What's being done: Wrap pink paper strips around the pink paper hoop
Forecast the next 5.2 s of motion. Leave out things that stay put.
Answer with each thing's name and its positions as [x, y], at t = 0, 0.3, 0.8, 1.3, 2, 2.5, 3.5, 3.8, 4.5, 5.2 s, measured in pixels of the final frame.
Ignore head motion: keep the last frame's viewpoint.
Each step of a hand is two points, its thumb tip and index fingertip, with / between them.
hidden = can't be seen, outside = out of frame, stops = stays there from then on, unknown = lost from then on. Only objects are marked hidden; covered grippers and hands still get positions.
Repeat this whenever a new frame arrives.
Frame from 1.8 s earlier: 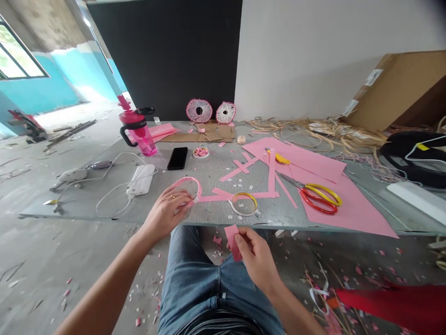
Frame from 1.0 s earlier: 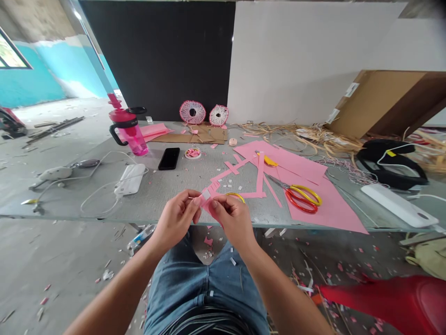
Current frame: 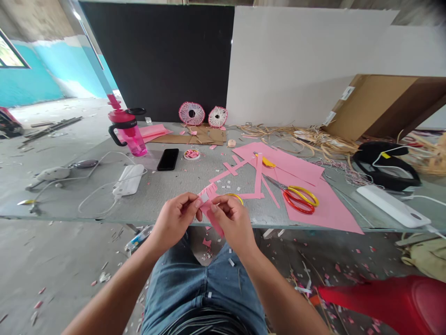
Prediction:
pink paper-wrapped hoop: [206, 195] [201, 197] [198, 205] [198, 212] [199, 207] [201, 204] [210, 203] [202, 205] stops
short pink paper strip: [213, 218] [210, 226] [207, 210] [208, 205] [210, 210] [209, 221] [211, 219] [209, 223] [212, 216] [210, 216]
left hand: [201, 201]/[202, 211] [199, 204]/[199, 215] [200, 218]/[202, 226] [206, 218]/[196, 230] [205, 221]/[195, 233] [207, 220]/[206, 224] [207, 210]/[204, 223] [205, 215]/[206, 226] [209, 217]/[204, 225] [208, 217]/[200, 230]
right hand: [211, 206]/[210, 206] [217, 220]/[203, 218] [212, 205]/[207, 207] [214, 204]/[212, 206] [213, 222]/[208, 219] [210, 222]/[215, 226] [216, 220]/[211, 221] [215, 223]/[206, 225] [215, 209]/[212, 213] [217, 222]/[209, 220]

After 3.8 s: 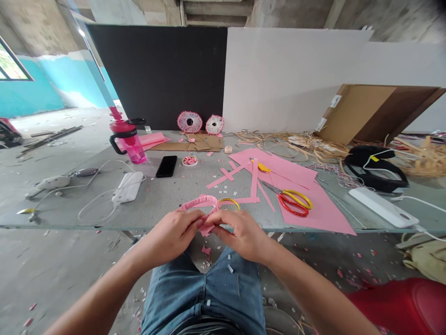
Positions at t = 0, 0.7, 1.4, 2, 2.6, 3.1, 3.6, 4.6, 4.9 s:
pink paper-wrapped hoop: [199, 209] [202, 215] [200, 212] [199, 210] [204, 213] [205, 221] [210, 205] [208, 210] [210, 214]
short pink paper strip: [206, 227] [209, 220] [206, 220] [208, 227] [207, 229] [209, 226] [200, 213] [200, 216] [201, 218]
left hand: [202, 220]/[204, 230] [205, 221]/[201, 229] [205, 221]/[198, 234] [206, 226]/[206, 230] [208, 229]/[204, 242] [208, 226]/[206, 232] [200, 209]/[200, 221] [199, 213]/[197, 226] [207, 218]/[202, 215]
right hand: [212, 226]/[203, 228] [212, 213]/[209, 217] [213, 225]/[205, 224] [208, 227]/[212, 230] [208, 225]/[215, 235] [207, 218]/[214, 231] [207, 213]/[203, 216] [201, 220]/[200, 220] [203, 220]/[202, 222]

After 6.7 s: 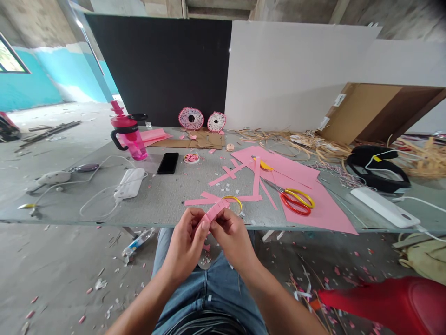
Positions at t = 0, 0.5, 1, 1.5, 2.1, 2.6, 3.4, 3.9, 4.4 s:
pink paper-wrapped hoop: [214, 214] [212, 216] [212, 219] [213, 223] [213, 225] [214, 222] [211, 211] stops
left hand: [209, 218]/[207, 222] [205, 216]/[203, 228] [203, 218]/[204, 222] [205, 221]/[205, 217] [206, 223]/[207, 222] [207, 222]/[207, 220] [206, 222]/[206, 232] [204, 221]/[206, 220] [206, 225]/[210, 222]

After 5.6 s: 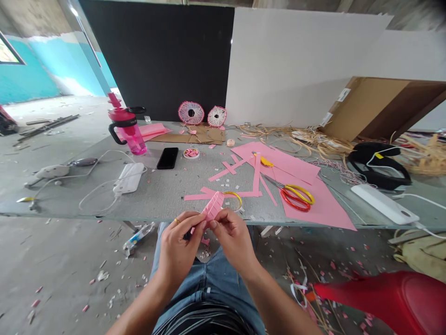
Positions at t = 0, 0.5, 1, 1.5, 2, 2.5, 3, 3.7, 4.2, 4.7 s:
pink paper-wrapped hoop: [211, 209] [206, 211] [209, 209] [206, 207] [195, 208] [190, 210] [183, 211] [189, 215] [185, 225] [180, 248]
short pink paper strip: [208, 217] [204, 218] [205, 216] [206, 218] [212, 228] [206, 229] [204, 229] [204, 238] [205, 244] [207, 254]
left hand: [204, 220]/[210, 218] [205, 221]/[206, 215] [207, 222]/[208, 224] [203, 220]/[205, 222] [209, 234]/[214, 220] [206, 233]/[208, 207] [201, 233]/[203, 209] [205, 238]/[206, 211] [197, 233]/[206, 233] [205, 253]/[213, 252]
right hand: [210, 220]/[210, 223] [211, 217]/[205, 222] [208, 221]/[206, 224] [214, 219]/[211, 224] [216, 220]/[209, 218] [213, 228]/[207, 226] [213, 221]/[211, 237] [211, 237]/[204, 239] [214, 243]/[205, 249] [214, 257]/[206, 260]

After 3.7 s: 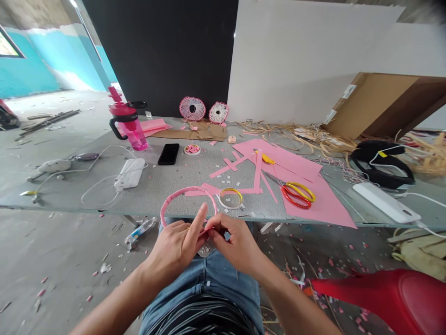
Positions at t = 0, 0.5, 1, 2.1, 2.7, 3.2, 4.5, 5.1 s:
pink paper-wrapped hoop: [189, 210] [185, 220] [180, 242] [177, 244] [178, 243] hidden [202, 227] [203, 227]
short pink paper strip: [204, 233] [205, 238] [207, 249] [209, 233] [205, 235] [210, 234] [207, 241] [208, 243]
left hand: [205, 233]/[206, 206] [197, 228]/[206, 228] [205, 247]/[213, 247] [207, 231]/[207, 236] [209, 233]/[208, 238] unknown
right hand: [211, 232]/[204, 234] [214, 238]/[205, 243] [214, 251]/[206, 254] [211, 232]/[210, 237] [207, 239]/[205, 248] [214, 233]/[215, 243] [214, 240]/[216, 252] [216, 246]/[218, 257]

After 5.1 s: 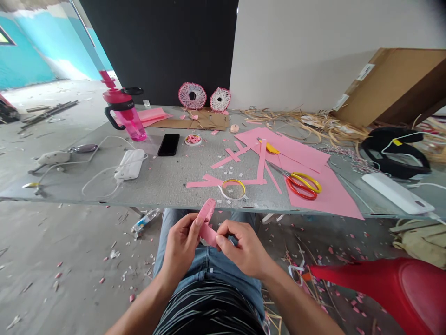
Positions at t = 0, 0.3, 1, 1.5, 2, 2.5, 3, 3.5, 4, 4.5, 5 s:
pink paper-wrapped hoop: [204, 219] [210, 221] [204, 221] [182, 213] [174, 207] [174, 209] [174, 208] [194, 213] [186, 212] [180, 206] [179, 202]
short pink paper strip: [209, 234] [211, 235] [214, 238] [195, 222] [190, 207] [191, 205] [193, 202] [213, 227] [213, 226] [202, 219] [199, 214]
white and yellow tape roll: [233, 189] [233, 189] [233, 189] [230, 187] [223, 213] [209, 215] [213, 211] [207, 205] [205, 207] [207, 208] [205, 203]
left hand: [203, 216]/[208, 222] [206, 217]/[209, 226] [211, 229]/[204, 244] [189, 216]/[189, 226] [188, 205]/[188, 212] [196, 204]/[197, 205] [196, 202]/[198, 206] [213, 227]/[216, 229] [211, 229]/[215, 229] [202, 218]/[206, 220] [199, 214]/[200, 214]
right hand: [217, 237]/[219, 249] [218, 235]/[221, 247] [221, 239]/[222, 248] [229, 193]/[229, 196] [237, 219]/[235, 224] [211, 227]/[215, 236] [218, 221]/[219, 228] [222, 220]/[215, 218] [214, 210]/[213, 215] [214, 203]/[214, 205] [291, 181]/[285, 176]

